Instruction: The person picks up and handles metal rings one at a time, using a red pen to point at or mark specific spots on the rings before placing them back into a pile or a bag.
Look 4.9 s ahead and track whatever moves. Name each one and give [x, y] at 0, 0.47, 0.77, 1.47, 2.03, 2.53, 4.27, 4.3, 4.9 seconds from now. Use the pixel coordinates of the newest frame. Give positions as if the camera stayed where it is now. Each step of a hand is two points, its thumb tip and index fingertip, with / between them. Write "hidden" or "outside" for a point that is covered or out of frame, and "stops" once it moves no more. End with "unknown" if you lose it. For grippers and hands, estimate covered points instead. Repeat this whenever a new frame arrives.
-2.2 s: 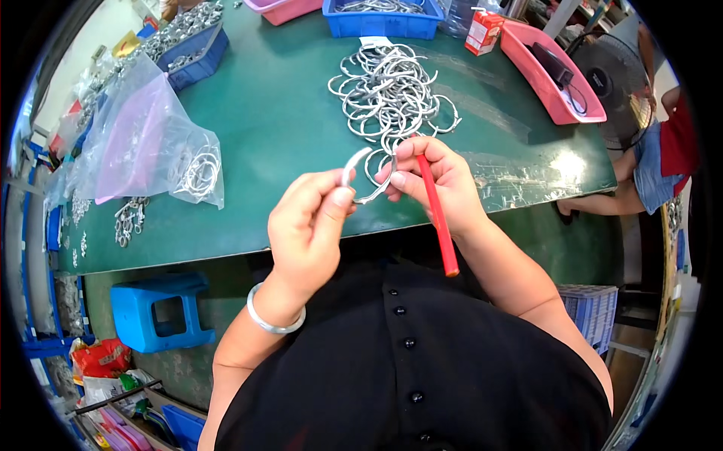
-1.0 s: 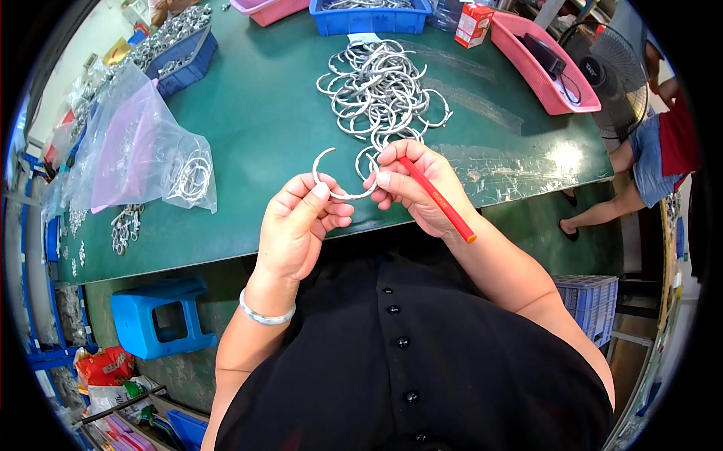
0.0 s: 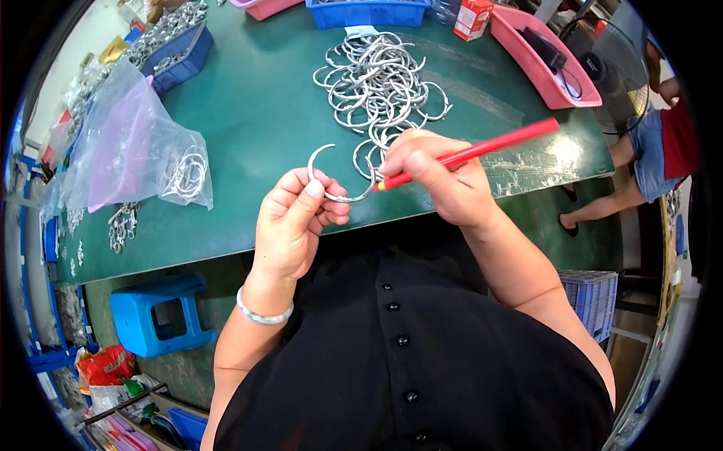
red marking pencil: [465, 154] [449, 139] [451, 147] [449, 143] [479, 125] [393, 123] [408, 144] [408, 142] [438, 134]
open silver metal ring: [339, 198] [340, 199] [344, 206] [343, 202] [338, 198] [338, 195] [339, 210] [324, 205] [92, 127]
right hand: [409, 150]/[389, 149] [377, 168]/[389, 175] [372, 178]/[388, 183] [376, 170]/[382, 175] [446, 114]/[413, 135] [373, 160]/[364, 171] [379, 169]/[375, 186] [383, 167]/[376, 182] [406, 155]/[398, 166]

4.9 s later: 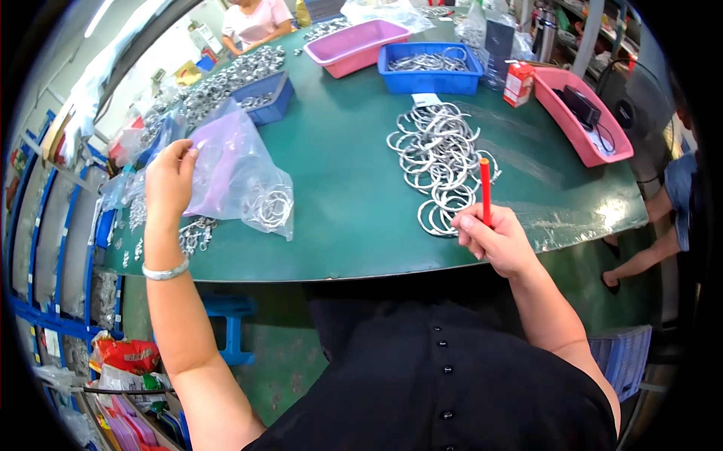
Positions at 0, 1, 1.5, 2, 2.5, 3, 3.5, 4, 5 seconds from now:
red marking pencil: [487, 201] [419, 208] [418, 206] [418, 202] [420, 193] [422, 191] [511, 172] [488, 189] [481, 204]
open silver metal ring: hidden hidden hidden hidden [446, 174] [453, 174] [470, 155] [438, 211] [422, 232]
left hand: [185, 150]/[183, 143] outside outside outside outside outside [444, 241]/[457, 231] [413, 206]/[424, 211] [396, 219]/[404, 215]
right hand: [461, 217]/[455, 225] [445, 220]/[442, 215] [446, 218]/[442, 214] [447, 215]/[444, 212] [442, 208]/[439, 198] [442, 206]/[442, 198] [479, 180]/[478, 171] [463, 198]/[449, 196] [452, 219]/[443, 218]

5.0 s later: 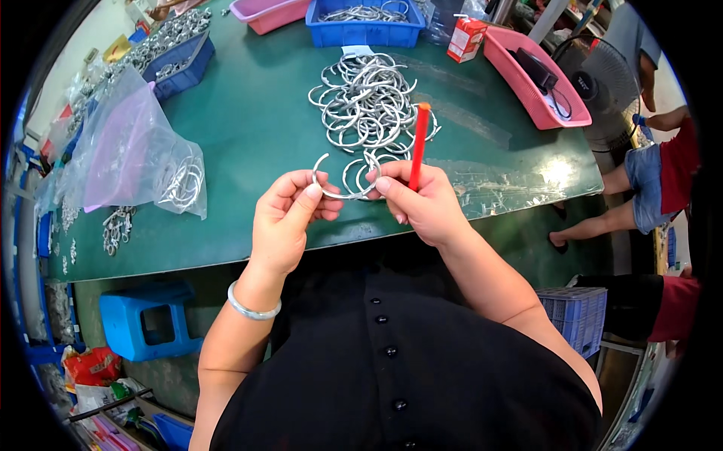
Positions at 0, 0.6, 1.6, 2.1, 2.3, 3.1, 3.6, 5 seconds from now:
red marking pencil: [417, 161] [374, 257] [383, 189] [383, 189] [407, 167] [405, 154] [403, 151] outside
open silver metal ring: [346, 196] [328, 196] [331, 184] [330, 186] [331, 191] [358, 181] [345, 195] [366, 22]
left hand: [313, 183]/[323, 177] [311, 187]/[322, 171] [326, 196]/[341, 192] [324, 196]/[339, 192] [313, 193]/[322, 182] [346, 199]/[346, 185] [315, 179]/[331, 189] [317, 185]/[339, 201]
right hand: [382, 180]/[370, 179] [360, 218]/[351, 202] [358, 198]/[355, 187] [360, 200]/[356, 192] [375, 185]/[370, 175] [372, 181]/[364, 183] [361, 187]/[365, 196] [359, 11]/[367, 23]

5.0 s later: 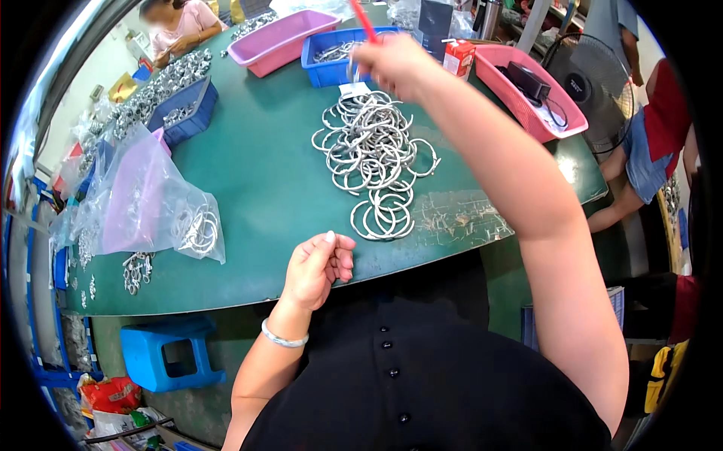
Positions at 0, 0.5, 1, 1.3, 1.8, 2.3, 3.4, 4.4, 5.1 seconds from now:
red marking pencil: [366, 25] [349, 122] [345, 119] [359, 91] [370, 125] [377, 192] [418, 183] [366, 215] [403, 195]
open silver metal ring: hidden hidden [368, 127] [369, 115] [344, 163] [352, 220] [355, 229] [324, 241] [342, 249]
left hand: [326, 232]/[348, 245] [326, 237]/[346, 245] [328, 238]/[345, 245] [328, 238]/[346, 244] [339, 242]/[346, 231] [336, 248]/[329, 234] [329, 254]/[328, 246] [323, 241]/[336, 235] [307, 239]/[322, 235]
right hand: [346, 58]/[355, 69] [368, 133]/[364, 126] [366, 122]/[364, 118] [373, 108]/[374, 102] [347, 160]/[351, 165] [348, 219]/[339, 226] [381, 214]/[368, 204] [336, 263]/[338, 255] [369, 218]/[369, 224]

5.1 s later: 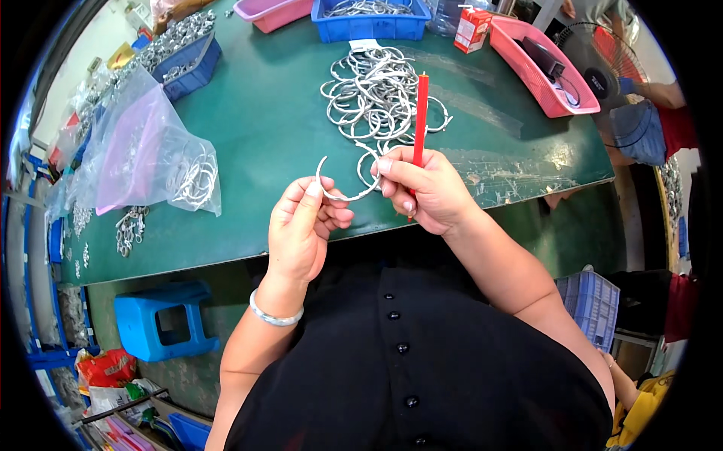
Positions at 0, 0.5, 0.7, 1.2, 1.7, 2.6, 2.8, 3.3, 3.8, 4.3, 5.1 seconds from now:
red marking pencil: [419, 144] [422, 156] [418, 160] [450, 153] [458, 167] [454, 168] [459, 163] [465, 153] [481, 151] [482, 169] [403, 198]
open silver metal ring: [350, 198] [348, 196] [345, 196] [347, 204] [353, 210] [350, 209] [350, 208] [347, 204] [165, 160] [109, 141] hidden
left hand: [313, 186]/[329, 182] [338, 195]/[341, 176] [333, 193]/[343, 186] [333, 197]/[342, 199] [339, 202]/[347, 204] [337, 200]/[345, 205] [335, 201]/[342, 202] [328, 196]/[338, 200] [176, 169]/[181, 163] [103, 147]/[103, 140] [333, 210]/[339, 188]
right hand: [383, 165]/[382, 172] [385, 168]/[377, 174] [382, 172]/[374, 180] [440, 136]/[403, 168] [378, 191]/[398, 195] [376, 192]/[394, 196] [380, 185]/[393, 190] [425, 145]/[409, 165] [453, 136]/[437, 147] [432, 138]/[420, 129] [396, 169]/[396, 164]

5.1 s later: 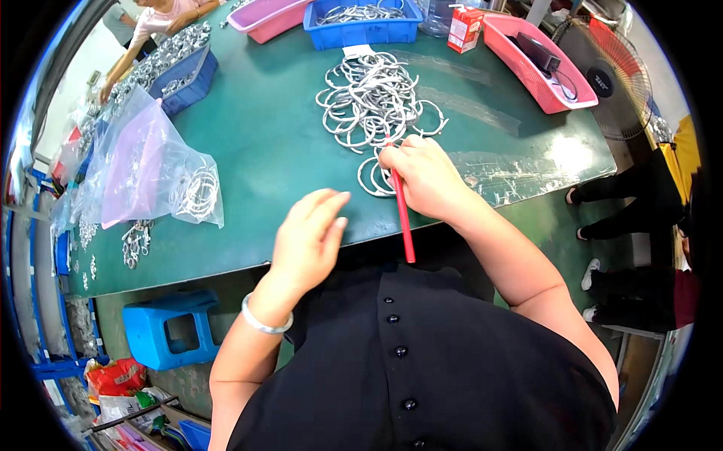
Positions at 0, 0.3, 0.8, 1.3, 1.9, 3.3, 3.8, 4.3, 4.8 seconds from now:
red marking pencil: [402, 203] [422, 192] [450, 165] [435, 195] [414, 207] [464, 164] [462, 160] [477, 181] [457, 203]
open silver metal ring: hidden [397, 167] [414, 149] [368, 185] [354, 196] [355, 208] [359, 212] [356, 207] [365, 205]
left hand: [333, 218]/[338, 196] [373, 216]/[384, 189] [378, 212]/[388, 187] [323, 166]/[347, 180] [317, 186]/[328, 196] [316, 192]/[333, 201] [320, 195]/[336, 203] [317, 194]/[333, 203] [335, 217]/[338, 203]
right hand: [394, 174]/[394, 169] [407, 170]/[410, 157] [419, 142]/[429, 124] [401, 190]/[404, 174] [386, 189]/[384, 168] [394, 195]/[404, 201] [399, 184]/[398, 183] [421, 152]/[409, 141] [404, 193]/[404, 169]

